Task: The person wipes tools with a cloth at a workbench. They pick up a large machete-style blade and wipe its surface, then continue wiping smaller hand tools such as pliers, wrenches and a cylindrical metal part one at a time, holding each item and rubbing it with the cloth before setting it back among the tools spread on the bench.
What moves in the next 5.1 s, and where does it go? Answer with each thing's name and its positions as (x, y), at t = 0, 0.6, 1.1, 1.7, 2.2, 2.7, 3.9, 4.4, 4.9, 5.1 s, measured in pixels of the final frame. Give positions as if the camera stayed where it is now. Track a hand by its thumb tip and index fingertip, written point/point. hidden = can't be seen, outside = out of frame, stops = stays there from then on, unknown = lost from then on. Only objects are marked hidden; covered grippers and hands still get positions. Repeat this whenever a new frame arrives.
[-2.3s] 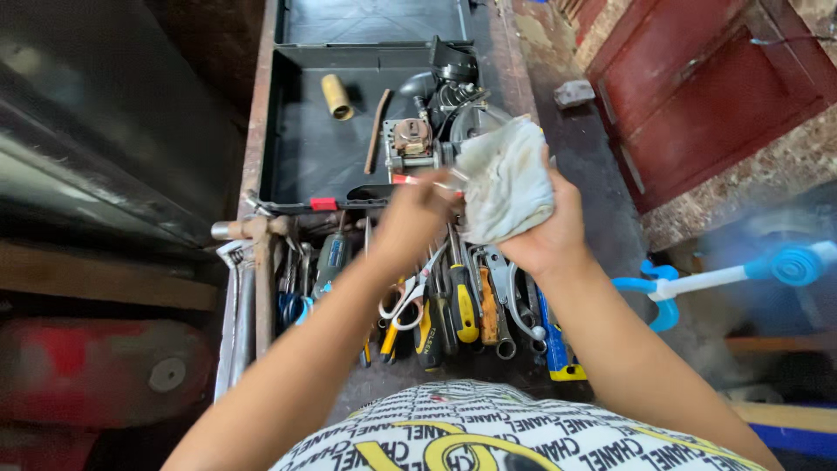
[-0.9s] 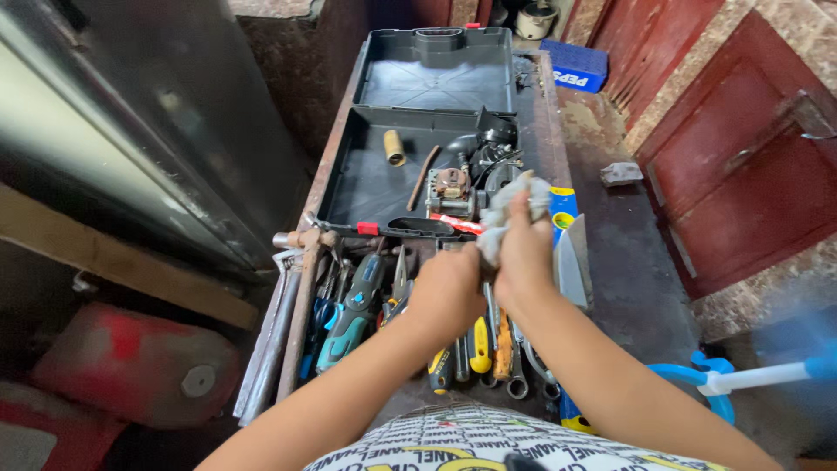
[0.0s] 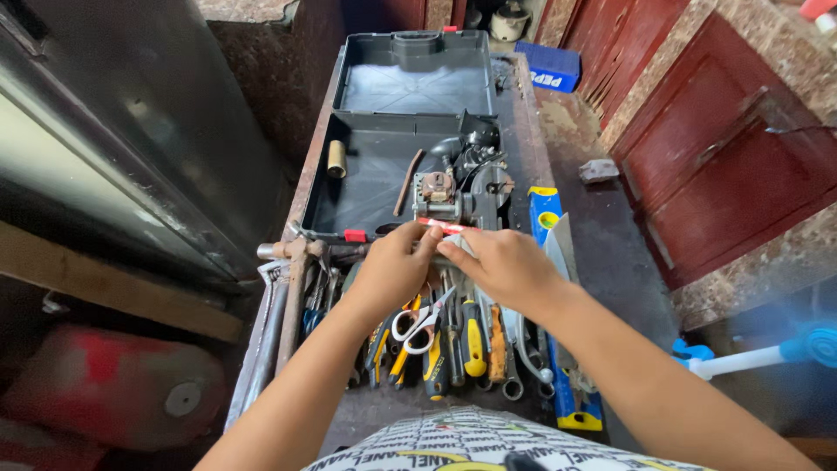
stained white cloth: (458, 246) (495, 253) (490, 215) (510, 171) (551, 232) (568, 243) (555, 268) (559, 230) (513, 210) (506, 205)
grey steel rod-shaped tool: hidden hidden (490, 253) (495, 224) (538, 270) (488, 262) (464, 255) (462, 250) (447, 251) (447, 251)
left hand: (440, 232)/(436, 247) (461, 235)/(461, 228) (491, 259)/(483, 271) (487, 231)/(500, 250) (545, 289)/(538, 287) (481, 268)/(469, 264) (448, 248)/(450, 255) (436, 250)/(430, 236) (352, 168)/(354, 155) (350, 179)/(346, 152)
right hand: (444, 251)/(459, 244) (500, 208)/(475, 239) (509, 174)/(488, 195) (541, 168)/(512, 138) (566, 193)/(542, 213) (566, 203)/(543, 212) (566, 239)/(553, 247) (589, 207)/(553, 206) (537, 184)/(508, 172) (535, 186)/(504, 174)

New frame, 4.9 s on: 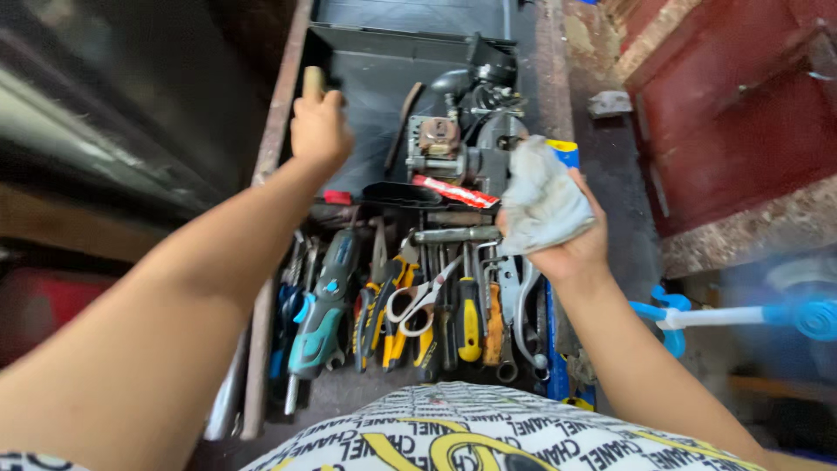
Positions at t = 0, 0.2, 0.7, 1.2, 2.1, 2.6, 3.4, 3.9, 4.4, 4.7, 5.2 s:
stained white cloth: (541, 199) (532, 190) (522, 219) (527, 184) (559, 178) (475, 183) (534, 179) (523, 197) (532, 197) (533, 180) (514, 175)
short brass cylinder: (313, 85) (312, 85) (331, 79) (464, 129) (543, 211) (451, 174) (509, 225) (498, 219) (496, 201) (508, 203) (491, 202)
left hand: (335, 117)/(336, 99) (332, 128)/(325, 91) (351, 109)/(348, 91) (454, 130)/(464, 124) (532, 260)/(529, 200) (446, 198)/(458, 170) (502, 230)/(506, 189) (510, 217)/(526, 199) (476, 175)/(498, 154) (482, 176)/(515, 161) (479, 198)/(483, 186)
right hand: (576, 166)/(541, 150) (573, 169)/(534, 149) (554, 201)/(523, 186) (535, 193)/(517, 160) (603, 186)/(553, 182) (468, 227)/(494, 157) (557, 185)/(530, 176) (521, 229)/(544, 176) (526, 229)/(529, 194) (538, 205)/(520, 194) (509, 194)/(525, 200)

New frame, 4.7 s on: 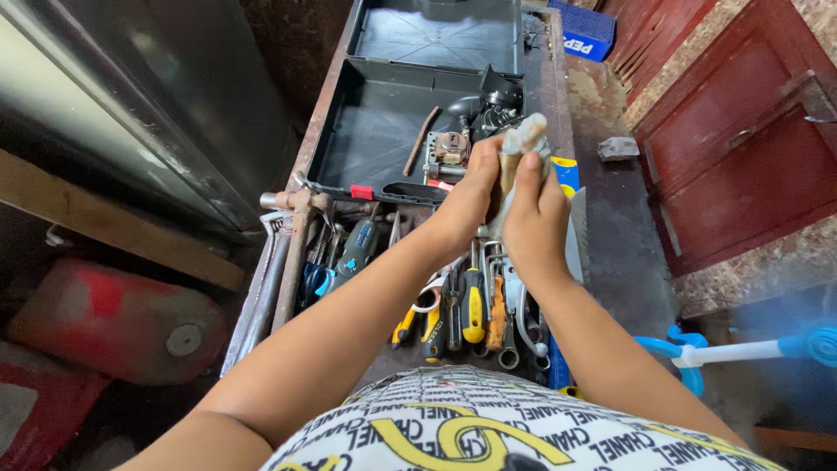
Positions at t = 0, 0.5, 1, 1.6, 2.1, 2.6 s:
stained white cloth: (526, 141) (511, 134) (483, 142) (508, 133) (507, 133) (516, 174)
short brass cylinder: (507, 170) (494, 170) hidden hidden (496, 154) (497, 207)
left hand: (486, 141)/(514, 137) (484, 166)/(488, 161) (483, 170)/(496, 142) (485, 156)/(510, 165) (499, 172)/(496, 145) (505, 224)/(478, 197)
right hand: (529, 155)/(517, 158) (506, 146)/(520, 158) (481, 173)/(506, 122) (502, 150)/(535, 112) (518, 145)/(510, 124) (529, 176)/(502, 186)

